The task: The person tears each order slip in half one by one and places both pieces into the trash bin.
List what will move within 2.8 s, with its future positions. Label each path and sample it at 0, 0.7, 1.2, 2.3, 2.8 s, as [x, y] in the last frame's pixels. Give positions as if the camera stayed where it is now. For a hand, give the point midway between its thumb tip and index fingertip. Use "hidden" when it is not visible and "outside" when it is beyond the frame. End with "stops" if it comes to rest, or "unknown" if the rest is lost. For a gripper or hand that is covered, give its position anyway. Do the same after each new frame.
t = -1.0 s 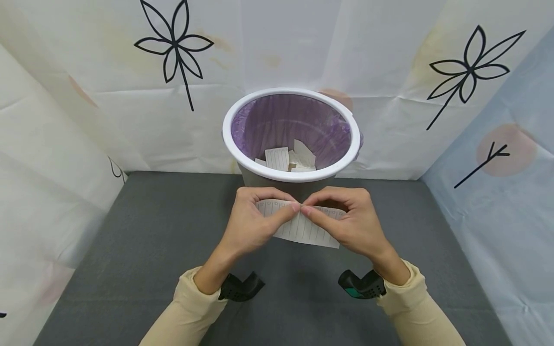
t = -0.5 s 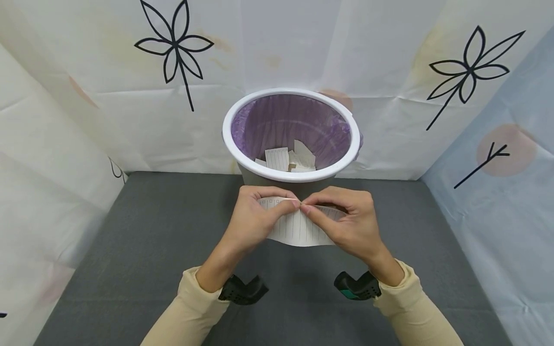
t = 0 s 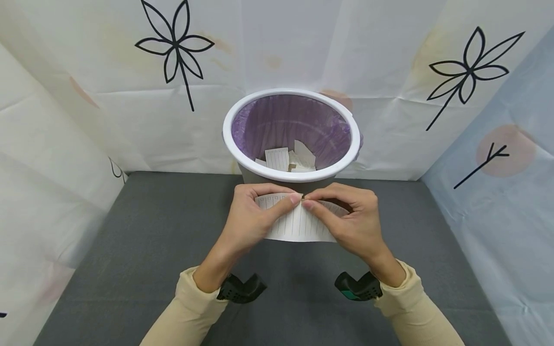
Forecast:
white lined order slip: [296, 222] [280, 211] [274, 209] [239, 152] [244, 97]
half of white lined order slip: hidden hidden hidden [365, 161] [364, 107]
left hand: [298, 199] [290, 189] [284, 184] [250, 122] [256, 67]
right hand: [304, 204] [311, 199] [317, 200] [370, 129] [367, 74]

